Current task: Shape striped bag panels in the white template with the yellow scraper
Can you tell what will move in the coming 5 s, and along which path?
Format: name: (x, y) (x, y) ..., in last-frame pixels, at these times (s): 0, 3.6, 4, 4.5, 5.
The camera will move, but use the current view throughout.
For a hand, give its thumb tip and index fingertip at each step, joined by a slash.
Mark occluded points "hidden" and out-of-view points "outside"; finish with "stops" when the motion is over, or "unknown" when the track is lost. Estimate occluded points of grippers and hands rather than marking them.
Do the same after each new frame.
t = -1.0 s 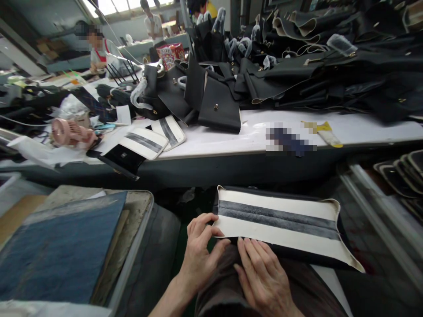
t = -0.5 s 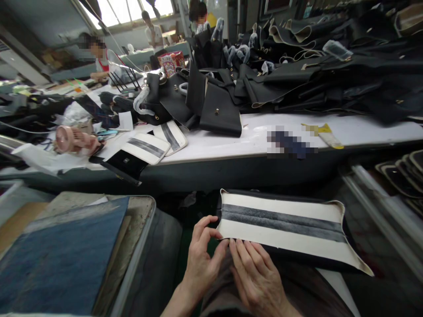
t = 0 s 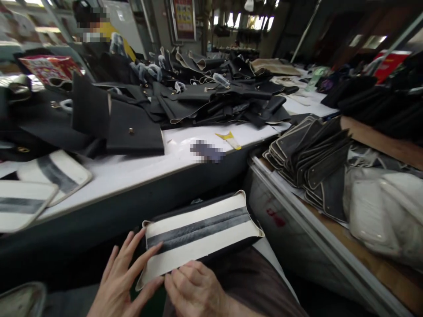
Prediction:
black bag with white striped panel: (200, 232) (210, 222) (212, 221) (214, 218) (214, 218)
yellow scraper: (231, 140) hidden (281, 251) (271, 244) (262, 242)
left hand: (154, 272)/(160, 246) (253, 219)/(267, 220) (253, 218)/(264, 218) (254, 215)/(265, 218) (257, 216)/(264, 218)

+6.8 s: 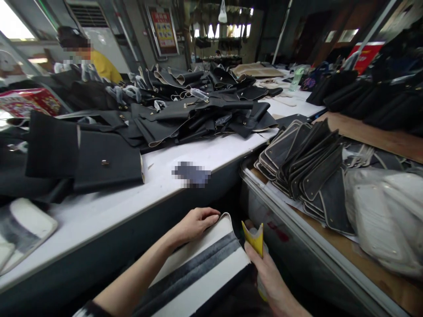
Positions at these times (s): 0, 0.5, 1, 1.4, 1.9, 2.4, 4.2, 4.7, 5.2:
black bag with white striped panel: (188, 275) (189, 284) (188, 274) (196, 267) (194, 263) (193, 267) (177, 285) (166, 293) (152, 303)
yellow scraper: hidden hidden (250, 222) (239, 211) (234, 209) (234, 213) (129, 269) (118, 274) (117, 276)
left hand: (219, 216)/(222, 215) (220, 227)/(221, 237) (221, 222)/(222, 227) (221, 221)/(217, 212) (220, 219)/(221, 223) (219, 218)/(219, 226) (131, 279)/(144, 275) unknown

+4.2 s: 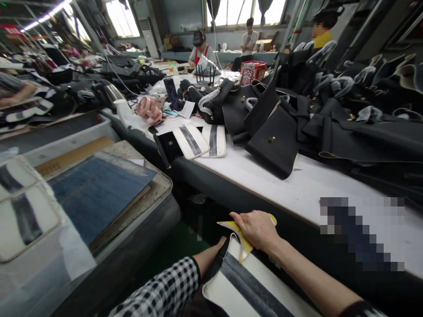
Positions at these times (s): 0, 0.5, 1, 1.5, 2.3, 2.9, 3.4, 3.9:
black bag with white striped panel: (258, 298) (256, 296) (253, 294) (250, 292) (256, 296) (261, 304) (261, 301) (255, 295)
yellow scraper: (246, 236) (240, 230) (240, 232) (240, 234) (245, 241) (257, 254) (266, 256) (247, 227)
right hand: (233, 213)/(243, 228) (222, 215)/(236, 224) (218, 219)/(233, 225) (218, 220)/(233, 227) (221, 225)/(237, 233) (240, 231)/(250, 245) (254, 228)/(262, 255) (236, 234)/(230, 219)

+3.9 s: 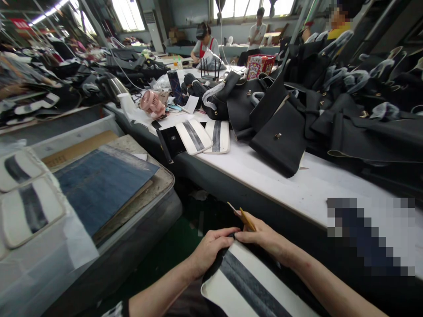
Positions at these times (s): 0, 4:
black bag with white striped panel: (256, 295) outside
yellow scraper: (250, 225) outside
left hand: (234, 240)/(242, 230) (248, 244)/(258, 242)
right hand: (238, 232)/(232, 216) (214, 296)/(186, 307)

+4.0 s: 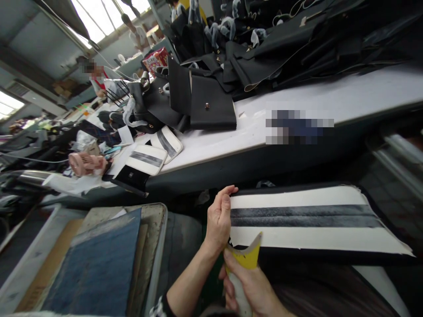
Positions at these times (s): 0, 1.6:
black bag with white striped panel: (304, 218) (288, 226)
yellow scraper: (242, 275) (315, 240)
left hand: (226, 196)/(235, 188) (224, 238)/(218, 214)
right hand: (228, 249)/(221, 276) (314, 218)/(299, 240)

